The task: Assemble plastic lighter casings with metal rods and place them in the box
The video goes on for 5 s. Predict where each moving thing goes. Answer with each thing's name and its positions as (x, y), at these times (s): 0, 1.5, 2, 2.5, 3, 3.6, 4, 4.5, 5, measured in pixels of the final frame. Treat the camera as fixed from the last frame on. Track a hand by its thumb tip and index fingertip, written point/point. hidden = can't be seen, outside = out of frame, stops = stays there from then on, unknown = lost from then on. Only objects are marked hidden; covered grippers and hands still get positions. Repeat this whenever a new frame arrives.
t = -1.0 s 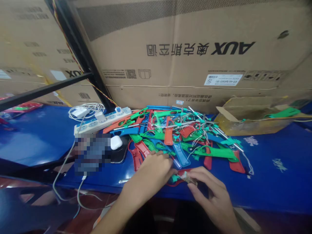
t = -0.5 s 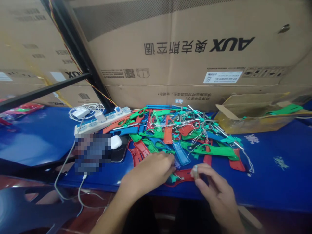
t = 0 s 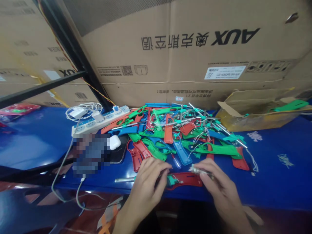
small translucent lighter fuel tank: (200, 172) (191, 179) (189, 179) (189, 179) (189, 180) (189, 180) (189, 180) (188, 176) (189, 175)
left hand: (166, 172)/(173, 170) (173, 179)/(176, 182) (173, 179)/(176, 181) (173, 178)/(176, 180) (173, 179)/(176, 181) (174, 180)/(178, 182) (174, 180)/(178, 182) (163, 180)/(165, 173) (166, 185)/(164, 177)
right hand: (197, 174)/(192, 170) (189, 182)/(184, 178) (187, 182)/(182, 178) (187, 183)/(182, 178) (187, 184)/(182, 179) (186, 185)/(181, 179) (186, 183)/(181, 180) (188, 181)/(183, 175) (187, 176)/(183, 175)

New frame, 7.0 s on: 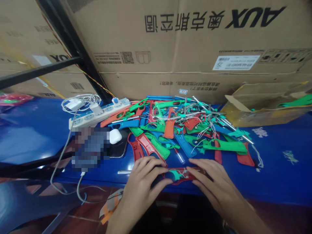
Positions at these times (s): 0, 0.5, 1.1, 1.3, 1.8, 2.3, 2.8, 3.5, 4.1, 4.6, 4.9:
right hand: (196, 180)/(187, 168) (201, 176)/(182, 174) (200, 175)/(182, 171) (201, 176)/(182, 174) (198, 177)/(182, 175) (195, 180)/(186, 174) (191, 178)/(182, 170) (193, 177)/(183, 174) (189, 178)/(182, 175) (192, 179)/(188, 174) (195, 179)/(189, 175)

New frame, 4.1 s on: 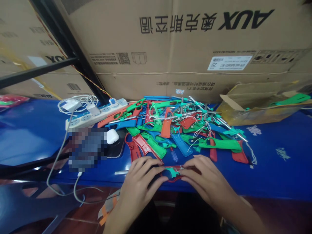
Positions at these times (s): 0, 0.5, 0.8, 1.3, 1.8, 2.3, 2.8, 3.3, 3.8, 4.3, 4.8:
right hand: (184, 176)/(178, 173) (188, 177)/(184, 173) (190, 177)/(184, 173) (190, 180)/(184, 171) (175, 179)/(174, 169) (174, 177)/(174, 169) (174, 176)/(173, 168) (175, 176)/(173, 168) (176, 177)/(174, 167) (173, 177)/(172, 168) (174, 176)/(173, 167)

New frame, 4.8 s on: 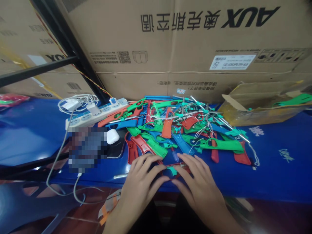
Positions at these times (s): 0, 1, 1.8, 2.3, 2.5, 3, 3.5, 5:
red lighter casing half with green trigger and metal rod: (175, 170) (174, 170) (173, 169) (173, 169) (173, 169) (173, 169) (173, 169) (179, 164)
left hand: (166, 176)/(167, 168) (168, 174)/(168, 167) (169, 175)/(168, 167) (169, 176)/(167, 167) (168, 176)/(168, 168) (169, 175)/(170, 167) (167, 175)/(168, 168) (134, 159)/(137, 158)
right hand: (175, 178)/(174, 168) (175, 177)/(173, 167) (175, 178)/(173, 167) (175, 177)/(173, 167) (175, 177)/(173, 167) (175, 177)/(173, 167) (176, 177)/(173, 165) (194, 125)/(182, 123)

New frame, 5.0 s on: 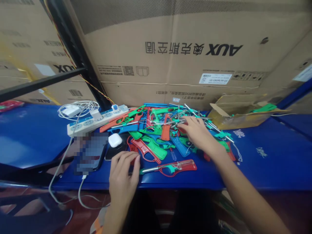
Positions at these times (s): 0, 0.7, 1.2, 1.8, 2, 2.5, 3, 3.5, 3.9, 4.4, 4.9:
red lighter casing half with green trigger and metal rod: (175, 168) (175, 168) (175, 168) (175, 168) (175, 168) (175, 168) (171, 171) (170, 174) (171, 174) (172, 175) (173, 177)
red lighter casing cover half: (183, 127) (218, 105) (203, 125) (201, 125) (200, 125) (202, 130) (185, 163) (178, 166) (186, 159) (181, 160) (180, 161)
left hand: (139, 158)/(142, 157) (138, 159)/(142, 157) (139, 159)/(142, 158) (191, 132)/(190, 139) (193, 128)/(191, 133) (203, 139)/(199, 125) (162, 167)/(167, 161) (153, 169)/(158, 164) (153, 168)/(158, 165) (154, 168)/(159, 167) (158, 167)/(159, 167)
right hand: (189, 128)/(179, 127) (223, 94)/(228, 87) (208, 115)/(213, 114) (208, 117)/(211, 117) (209, 117)/(211, 117) (210, 121)/(209, 122) (196, 155)/(194, 152) (189, 172)/(185, 162) (199, 163)/(196, 156) (194, 164)/(192, 156) (193, 164)/(190, 156)

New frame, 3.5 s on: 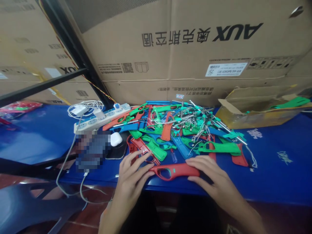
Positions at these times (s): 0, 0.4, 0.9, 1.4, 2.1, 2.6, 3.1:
red lighter casing cover half: (176, 170) (185, 163) (181, 164) (180, 165) (178, 171) stops
right hand: (189, 177)/(185, 166) (200, 168)/(198, 159) (195, 168)/(194, 159) (194, 168)/(192, 159) (191, 175)/(188, 165) stops

